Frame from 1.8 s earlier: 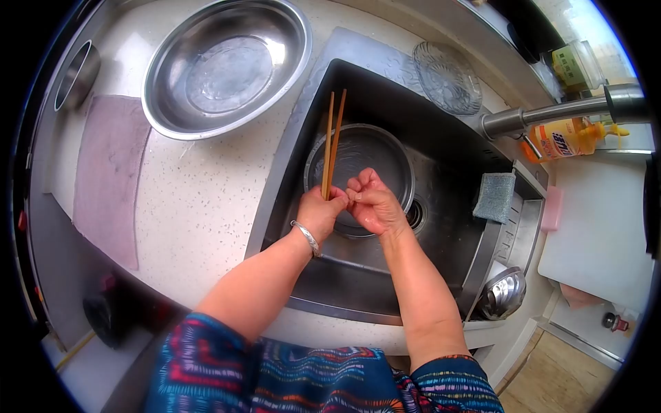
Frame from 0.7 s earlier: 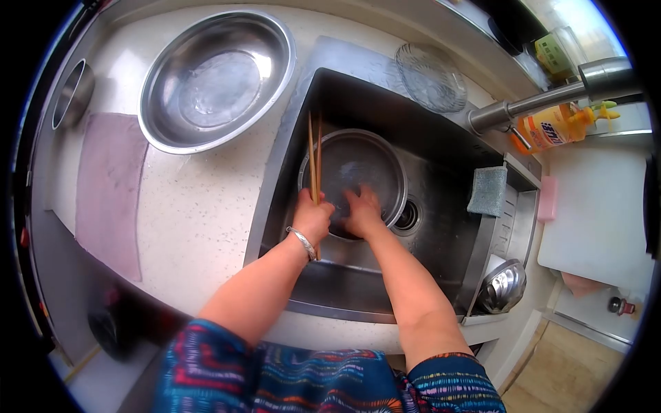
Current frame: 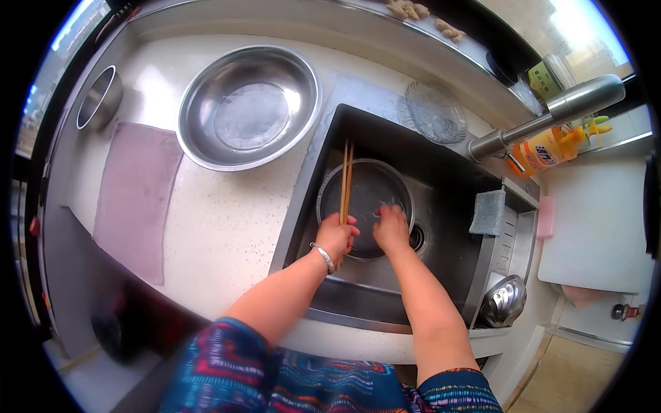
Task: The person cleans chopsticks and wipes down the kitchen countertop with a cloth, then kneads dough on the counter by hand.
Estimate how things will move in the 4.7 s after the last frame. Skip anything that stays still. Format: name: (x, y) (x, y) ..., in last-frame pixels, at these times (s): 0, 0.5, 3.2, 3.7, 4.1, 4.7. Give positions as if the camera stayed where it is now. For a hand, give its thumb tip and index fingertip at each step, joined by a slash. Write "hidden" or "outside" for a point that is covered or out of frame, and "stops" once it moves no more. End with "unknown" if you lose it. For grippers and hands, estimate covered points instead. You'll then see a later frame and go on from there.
pair of long wooden chopsticks: (345, 196) (363, 195) hidden hidden outside outside
right hand: (376, 222)/(374, 217) (367, 257)/(368, 244) unknown

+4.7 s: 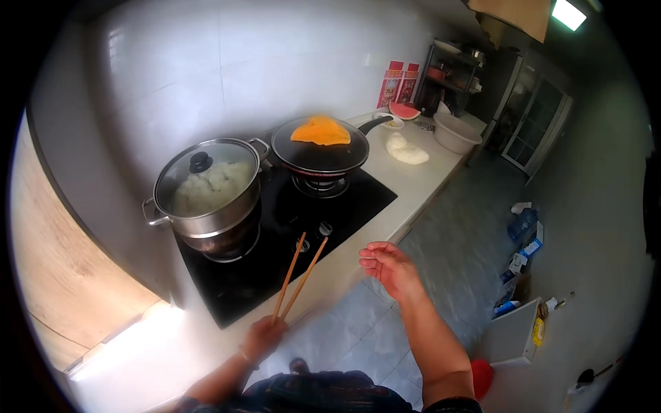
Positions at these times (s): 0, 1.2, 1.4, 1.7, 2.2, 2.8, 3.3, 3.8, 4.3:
pair of long wooden chopsticks: (295, 284) (299, 170) (350, 154) (375, 179) (379, 184) (362, 189) (458, 193) (490, 196) (495, 169)
orange cloth: (321, 131) (348, 156) (336, 178) (383, 154) (340, 181) (348, 202) (453, 200) (498, 199) (481, 170)
left hand: (282, 327)/(284, 331) (313, 208)/(315, 210) (349, 193)/(348, 186) (363, 216)/(359, 222) (368, 212)/(373, 239) (361, 235)/(361, 234) (446, 232)/(445, 228) (488, 196)/(498, 206) (498, 158)/(510, 172)
right hand: (376, 250)/(372, 246) (362, 153)/(345, 147) (353, 187)/(352, 179) (398, 139)/(397, 137) (366, 172)/(365, 156) (360, 199)/(353, 188) (459, 195)/(453, 186) (496, 205)/(497, 198) (496, 175)/(491, 174)

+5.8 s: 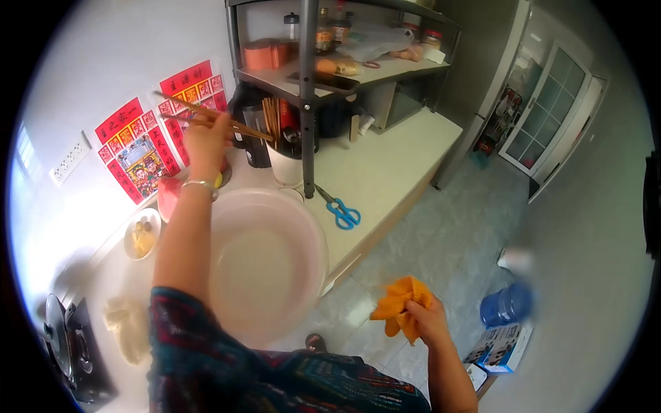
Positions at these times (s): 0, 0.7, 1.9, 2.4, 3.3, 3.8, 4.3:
orange cloth: (403, 306) (366, 199) (371, 173) (390, 162) (405, 133) (369, 183) (327, 154)
blue-handled scissors: (339, 209) (339, 209) (339, 209) (330, 206) (333, 203) (360, 271) (366, 302)
left hand: (227, 116)/(223, 120) (247, 147)/(246, 150) (350, 224)/(334, 214) (343, 223)/(328, 212) (353, 218)/(327, 211) (387, 286)/(350, 282) (396, 313)/(360, 317)
right hand: (406, 304)/(402, 288) (361, 208)/(360, 190) (362, 181)/(358, 170) (393, 162)/(388, 155) (391, 134)/(392, 127) (364, 199)/(357, 185) (335, 152)/(329, 146)

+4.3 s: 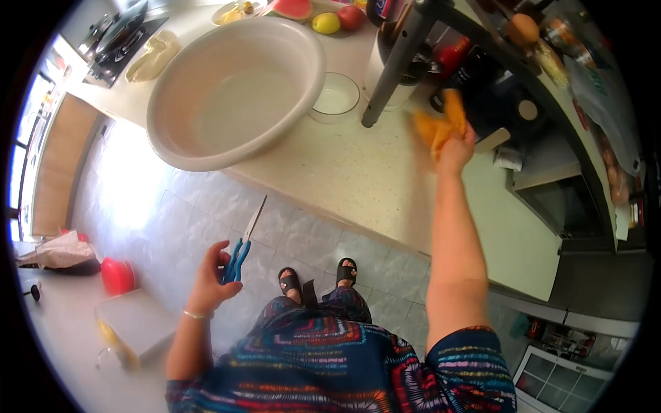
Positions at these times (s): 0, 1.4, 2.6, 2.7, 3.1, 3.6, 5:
orange cloth: (442, 124) (512, 260) (492, 207) stops
blue-handled scissors: (243, 244) (323, 222) (384, 186) (384, 186) (384, 186) hidden hidden
lump of dough: (153, 57) (153, 57) (153, 57) (153, 57) (153, 57) (171, 67) (177, 57)
left hand: (239, 286)/(228, 243) (308, 268)/(301, 223) (142, 268)/(133, 256) (131, 265)/(124, 257) (110, 245)/(107, 241) (90, 207)/(88, 203) (186, 23)/(190, 22)
right hand: (449, 131)/(452, 121) (509, 267)/(512, 260) (109, 172)/(96, 158) (84, 141)/(80, 127) (134, 26)/(145, 25) (166, 32)/(177, 32) (182, 21)/(187, 17)

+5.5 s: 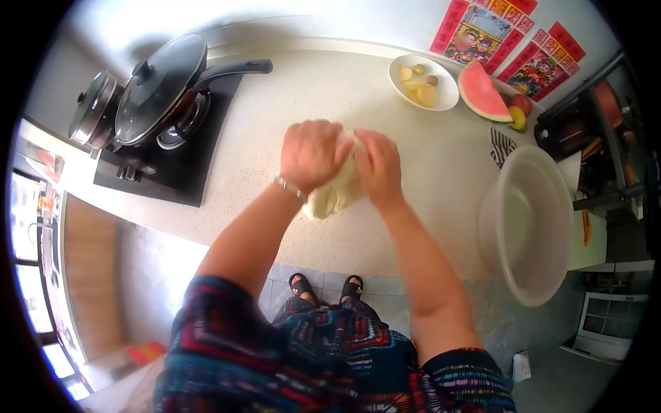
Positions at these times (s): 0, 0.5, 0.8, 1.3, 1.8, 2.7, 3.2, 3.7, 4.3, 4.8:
lump of dough: (336, 181) (328, 172) (326, 137) (329, 222) (340, 173) (326, 209) (330, 167) (320, 211) (340, 178) (337, 172)
left hand: (351, 137)/(335, 132) (325, 175)/(317, 139) (316, 113)/(312, 96) (320, 197)/(316, 172) (330, 122)/(321, 114) (338, 199)/(334, 171) (345, 118)/(330, 106) (307, 216)/(301, 183) (325, 136)/(319, 138) (323, 130)/(324, 132)
right hand: (357, 152)/(357, 131) (333, 178)/(341, 150) (335, 114)/(343, 100) (339, 202)/(348, 182) (360, 133)/(373, 121) (335, 194)/(341, 172) (355, 118)/(360, 116) (298, 213)/(310, 196) (331, 135)/(338, 132) (336, 126)/(348, 131)

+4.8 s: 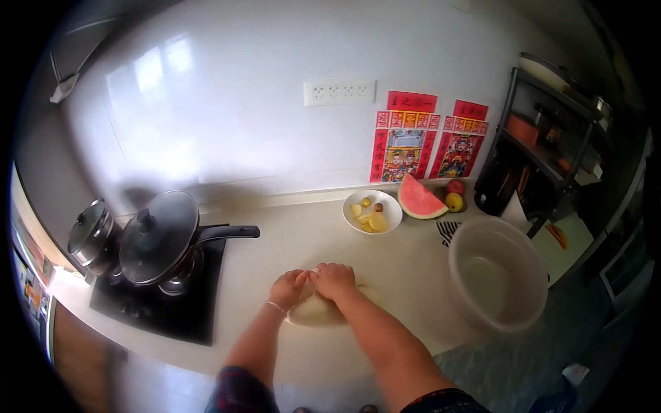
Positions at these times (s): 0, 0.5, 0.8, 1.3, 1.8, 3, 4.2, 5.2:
lump of dough: (323, 304) (336, 335) (326, 301) (318, 282) (316, 313) (321, 334) (337, 352) (319, 304)
left hand: (305, 274)/(305, 275) (342, 356)/(331, 338) (326, 308)/(319, 290) (315, 252)/(304, 244) (315, 310)/(305, 292) (305, 320)/(298, 310) (343, 346)/(332, 333) (314, 269)/(308, 274)
right hand: (314, 269)/(324, 270) (345, 357)/(341, 340) (327, 305)/(333, 289) (323, 248)/(331, 242) (326, 309)/(329, 293) (326, 315)/(329, 301) (357, 351)/(355, 345) (333, 267)/(332, 266)

